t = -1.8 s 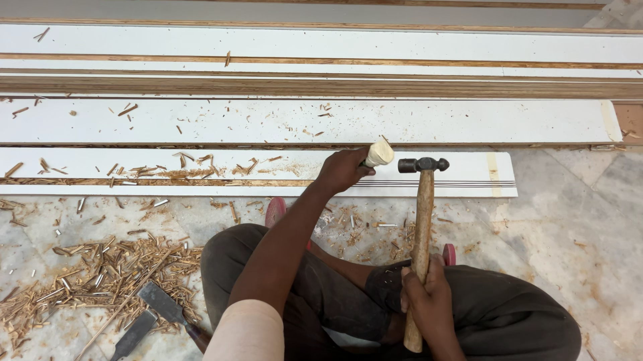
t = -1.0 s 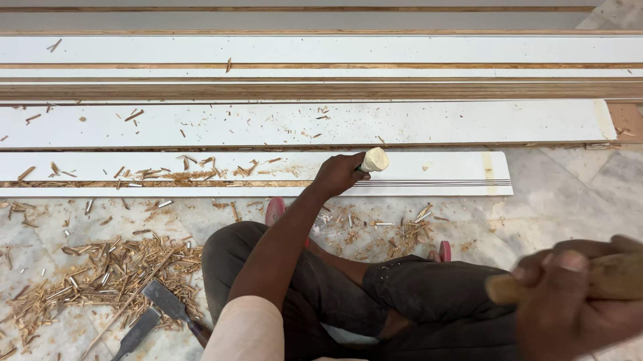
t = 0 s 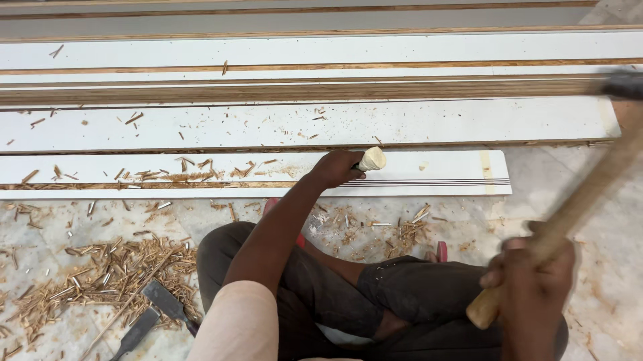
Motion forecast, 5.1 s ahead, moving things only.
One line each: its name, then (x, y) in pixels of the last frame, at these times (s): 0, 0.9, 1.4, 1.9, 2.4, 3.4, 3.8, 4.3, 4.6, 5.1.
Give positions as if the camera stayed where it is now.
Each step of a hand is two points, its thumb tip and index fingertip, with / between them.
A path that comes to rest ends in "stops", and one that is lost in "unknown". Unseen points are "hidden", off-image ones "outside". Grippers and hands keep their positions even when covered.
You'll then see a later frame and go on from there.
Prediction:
ball-peen hammer with wooden handle: (583, 201) (480, 211) (507, 211) (473, 222) (397, 232) (391, 237) (395, 229) (391, 229) (390, 234) (388, 235)
chisel with cream-capped handle: (363, 164) (359, 169) (357, 173) (353, 175) (343, 176) (329, 182) (324, 184) (329, 183) (299, 167) (280, 178)
left hand: (365, 177)/(366, 161) (358, 184)/(358, 172) (353, 187)/(355, 175) (348, 189)/(351, 176) (338, 188)/(341, 175) (335, 182)/(337, 176) (367, 187)/(354, 149) (353, 191)/(348, 171) (323, 165)/(318, 166) (304, 191)/(293, 172)
right hand: (506, 252)/(518, 236) (452, 248)/(452, 236) (460, 243)/(465, 234) (427, 239)/(431, 234) (383, 248)/(386, 244) (380, 246)/(381, 245) (381, 245)/(384, 245) (380, 246)/(381, 242) stops

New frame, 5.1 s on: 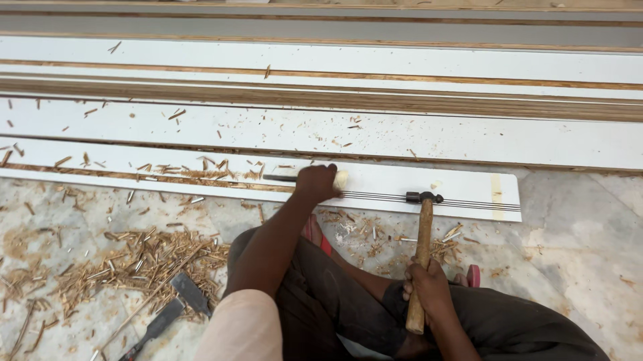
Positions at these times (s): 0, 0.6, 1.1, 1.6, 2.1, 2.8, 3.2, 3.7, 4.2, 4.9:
ball-peen hammer with wooden handle: (423, 253) (421, 250) (422, 250) (445, 242) (441, 242) (433, 243) stops
chisel with cream-capped handle: (315, 179) (284, 169) (309, 178) (319, 179) (366, 166) (382, 169) (384, 172) (385, 173) (384, 171) (388, 177)
white grooved plank with dark lines: (260, 178) (260, 178) (280, 170) (289, 171) (306, 169) stops
left hand: (339, 196)/(329, 175) (303, 177)/(304, 156) (319, 205)/(336, 161) (330, 209)/(346, 165) (386, 180)/(378, 156) (395, 183)/(385, 160) (391, 183)/(390, 169) (391, 183)/(390, 168) (391, 182)/(388, 170) (394, 186)/(397, 172)
right hand: (410, 263)/(410, 260) (407, 261)/(409, 260) (408, 258)/(412, 262) (425, 254)/(426, 256) (423, 255)/(424, 258) (416, 256)/(420, 257) (417, 257)/(419, 256) (417, 256)/(419, 256) (417, 257)/(420, 254) (427, 276)/(442, 257)

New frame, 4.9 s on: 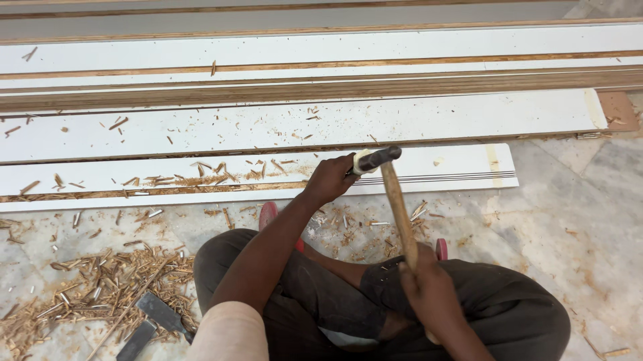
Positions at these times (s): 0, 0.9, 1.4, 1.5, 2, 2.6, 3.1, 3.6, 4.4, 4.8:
ball-peen hammer with wooden handle: (405, 231) (428, 236) (450, 226) (508, 210) (480, 214) (486, 220) (479, 215) (465, 219) (412, 228) (412, 228)
chisel with cream-capped handle: (352, 168) (365, 164) (370, 165) (368, 167) (365, 166) (361, 165) (362, 167) (362, 165) (327, 158) (331, 160)
left hand: (359, 177)/(359, 162) (366, 174)/(365, 162) (363, 174)/(365, 166) (361, 175)/(364, 167) (359, 173)/(362, 165) (358, 175)/(359, 163) (357, 174)/(357, 165) (356, 173)/(358, 164) (328, 167)/(329, 154) (339, 168)/(335, 159)
right hand: (402, 263)/(414, 242) (409, 260)/(415, 253) (440, 252)/(440, 241) (470, 244)/(475, 233) (450, 240)/(454, 237) (455, 243)/(458, 232) (451, 240)/(455, 229) (435, 242)/(442, 232) (400, 250)/(401, 244) (400, 247)/(403, 247)

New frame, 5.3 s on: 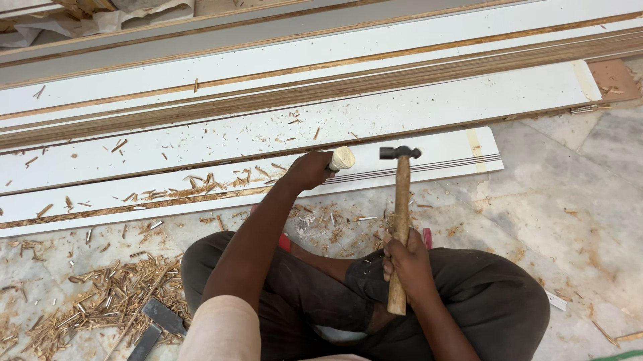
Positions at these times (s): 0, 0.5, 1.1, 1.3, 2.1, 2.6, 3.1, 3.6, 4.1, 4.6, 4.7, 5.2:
ball-peen hammer with wooden handle: (401, 219) (390, 222) (428, 210) (374, 232) (381, 233) (385, 242) (411, 241) (454, 213) (418, 229) (432, 213) (438, 212) (404, 226)
chisel with cream-capped handle: (331, 165) (337, 167) (338, 170) (318, 175) (299, 160) (306, 153) (344, 176) (351, 177) (347, 179) (348, 181) (350, 180) (343, 185)
left hand: (334, 175)/(333, 165) (338, 177)/(338, 167) (335, 176)/(336, 171) (317, 178)/(320, 176) (311, 165)/(311, 158) (317, 154)/(316, 151) (357, 180)/(353, 169) (368, 178)/(358, 173) (367, 179)/(356, 175) (362, 181)/(354, 177) (362, 182)/(355, 176) (357, 185)/(349, 180)
right hand: (387, 239)/(390, 237) (378, 246)/(379, 239) (404, 235)/(410, 229) (367, 255)/(372, 251) (375, 250)/(372, 249) (381, 271)/(379, 266) (403, 281)/(403, 273) (433, 268)/(435, 254) (412, 283)/(413, 264) (419, 259)/(421, 244) (418, 259)/(422, 251) (397, 260)/(399, 251)

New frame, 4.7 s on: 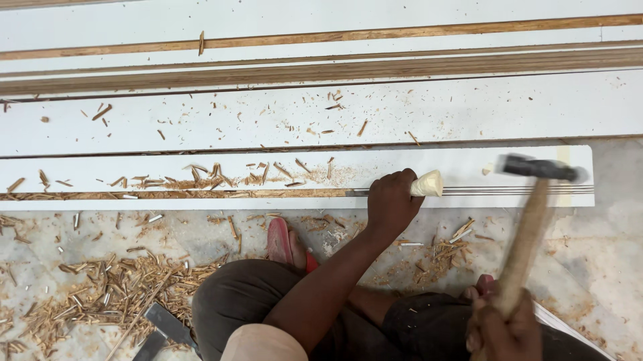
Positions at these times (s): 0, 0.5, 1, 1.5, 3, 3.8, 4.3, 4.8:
ball-peen hammer with wooden handle: (521, 253) (471, 261) (474, 252) (506, 250) (459, 244) (449, 244) (514, 241) (488, 237)
chisel with cream-capped handle: (404, 188) (394, 191) (381, 185) (386, 187) (367, 182) (356, 183) (361, 182) (363, 182)
left hand: (421, 191)/(412, 184) (412, 193)/(403, 186) (398, 189)/(388, 183) (407, 192)/(397, 185) (388, 186)/(378, 180) (378, 187)/(367, 180) (384, 187)/(373, 179) (385, 187)/(374, 180)
right hand: (484, 310)/(490, 296) (457, 307)/(457, 289) (454, 304)/(456, 280) (468, 300)/(476, 283) (443, 292)/(443, 271) (432, 284)/(435, 268) (476, 283)/(482, 268) (454, 282)/(464, 264)

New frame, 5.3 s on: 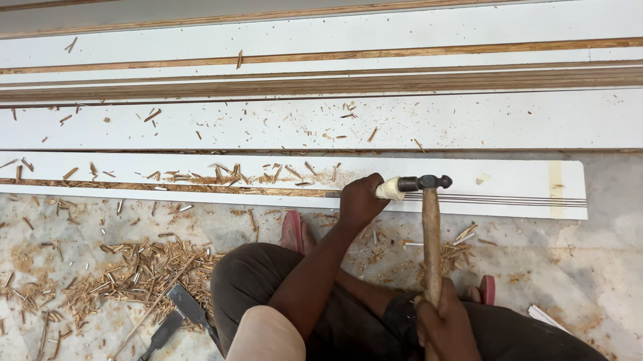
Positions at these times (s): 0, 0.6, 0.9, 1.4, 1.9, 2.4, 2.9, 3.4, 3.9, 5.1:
ball-peen hammer with wooden handle: (432, 261) (480, 248) (438, 255) (447, 254) (493, 246) (508, 247) (443, 251) (427, 258) (486, 241) (431, 255)
chisel with cream-capped handle: (370, 191) (368, 191) (357, 188) (362, 187) (359, 185) (360, 184) (360, 183) (355, 185) (362, 184) (356, 184)
left hand: (392, 196)/(382, 187) (388, 195)/(378, 188) (377, 190)/(368, 185) (384, 191)/(373, 184) (380, 188)/(370, 181) (380, 188)/(373, 179) (380, 186)/(371, 178) (376, 189)/(368, 179) (382, 186)/(373, 178) (377, 185)/(366, 181)
right hand: (413, 300)/(419, 289) (454, 287)/(461, 272) (422, 294)/(423, 272) (432, 290)/(435, 269) (460, 290)/(468, 269) (459, 289)/(470, 274) (426, 292)/(433, 263) (416, 292)/(418, 281) (457, 278)/(461, 261) (419, 288)/(424, 274)

